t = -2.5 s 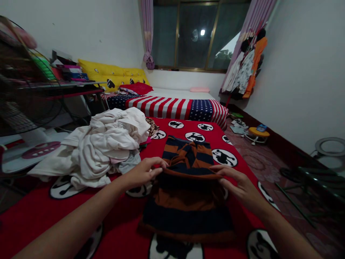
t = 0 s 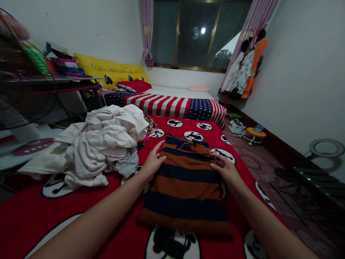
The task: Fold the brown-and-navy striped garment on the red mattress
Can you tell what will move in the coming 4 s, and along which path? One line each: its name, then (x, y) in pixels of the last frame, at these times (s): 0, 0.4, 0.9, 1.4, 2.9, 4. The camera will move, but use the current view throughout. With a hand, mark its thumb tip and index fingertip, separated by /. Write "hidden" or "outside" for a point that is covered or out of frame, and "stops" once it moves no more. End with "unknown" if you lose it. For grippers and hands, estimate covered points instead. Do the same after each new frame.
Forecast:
brown-and-navy striped garment: (186, 183) (185, 170) (189, 168) (184, 170) (189, 175) (185, 169)
left hand: (170, 157)/(164, 140) (173, 139)/(168, 128) (184, 165)/(183, 150) (201, 174)/(198, 159) (202, 176)/(199, 161) (160, 145)/(162, 142)
right hand: (209, 163)/(210, 153) (204, 147)/(206, 141) (204, 158)/(206, 146) (205, 189)/(201, 191) (209, 145)/(211, 146) (179, 205)/(174, 187)

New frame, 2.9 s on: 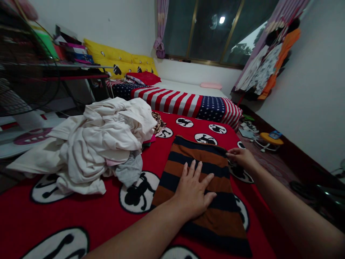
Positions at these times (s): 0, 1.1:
left hand: (219, 195)/(215, 174) (169, 150)/(171, 146)
right hand: (225, 154)/(228, 154) (188, 230)/(183, 206)

